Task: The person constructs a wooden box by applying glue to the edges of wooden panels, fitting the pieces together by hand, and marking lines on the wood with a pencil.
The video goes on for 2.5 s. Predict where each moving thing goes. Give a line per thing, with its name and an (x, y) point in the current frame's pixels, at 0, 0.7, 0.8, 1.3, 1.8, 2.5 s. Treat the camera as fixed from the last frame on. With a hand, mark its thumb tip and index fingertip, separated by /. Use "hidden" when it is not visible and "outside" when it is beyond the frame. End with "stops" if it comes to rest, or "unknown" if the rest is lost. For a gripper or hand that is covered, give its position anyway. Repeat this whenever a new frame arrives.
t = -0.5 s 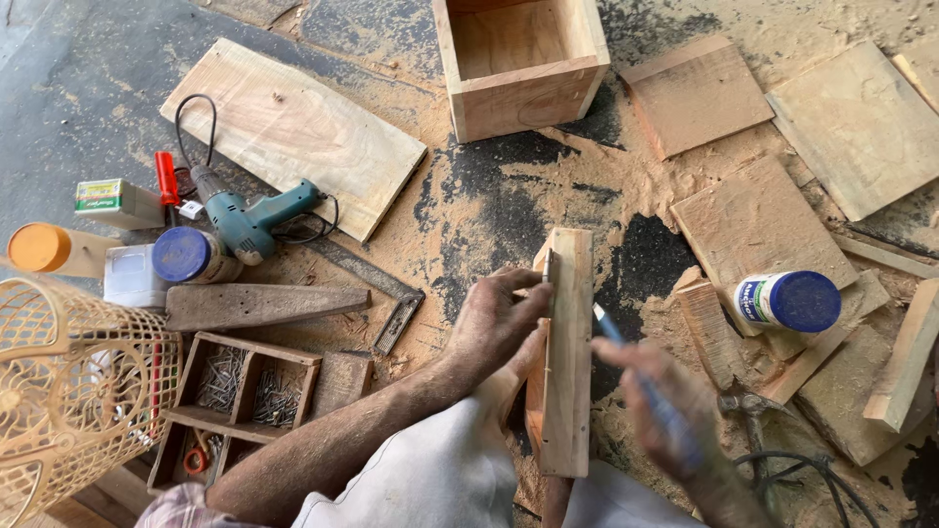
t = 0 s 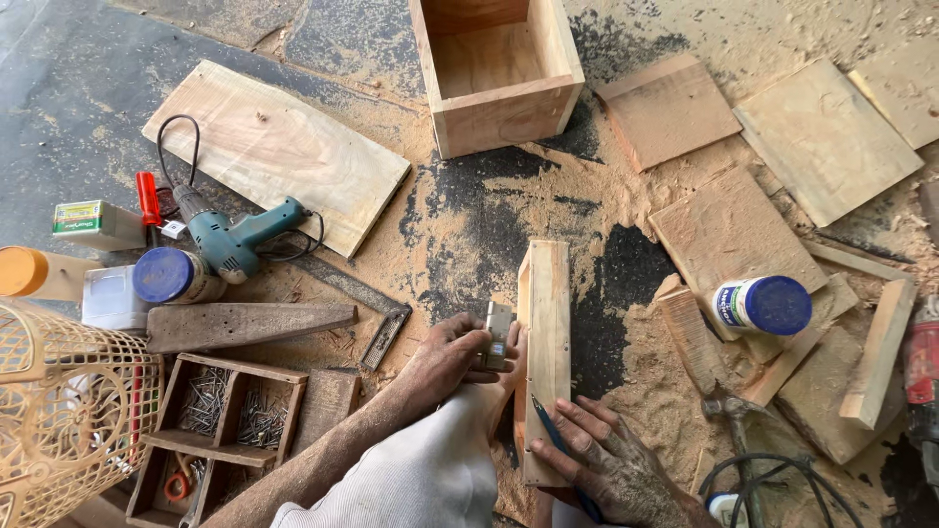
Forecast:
shallow wooden box lid: (546, 362) (561, 251) (559, 241) stops
blue pencil: (563, 455) (583, 351) (581, 341) (571, 343) (593, 320) (588, 287)
metal hinge: (497, 334) (518, 273) (523, 278) (530, 288) (541, 290) (556, 293)
left hand: (483, 330)/(494, 334) (513, 269)/(507, 277) (517, 277)/(511, 287) (530, 289)/(519, 299) (556, 288)/(547, 299) (539, 273)/(537, 276)
right hand: (563, 472)/(537, 438) (546, 354)/(557, 325) (551, 356)/(560, 322) (544, 358)/(558, 323) (558, 342)/(579, 282) (557, 330)/(566, 257)

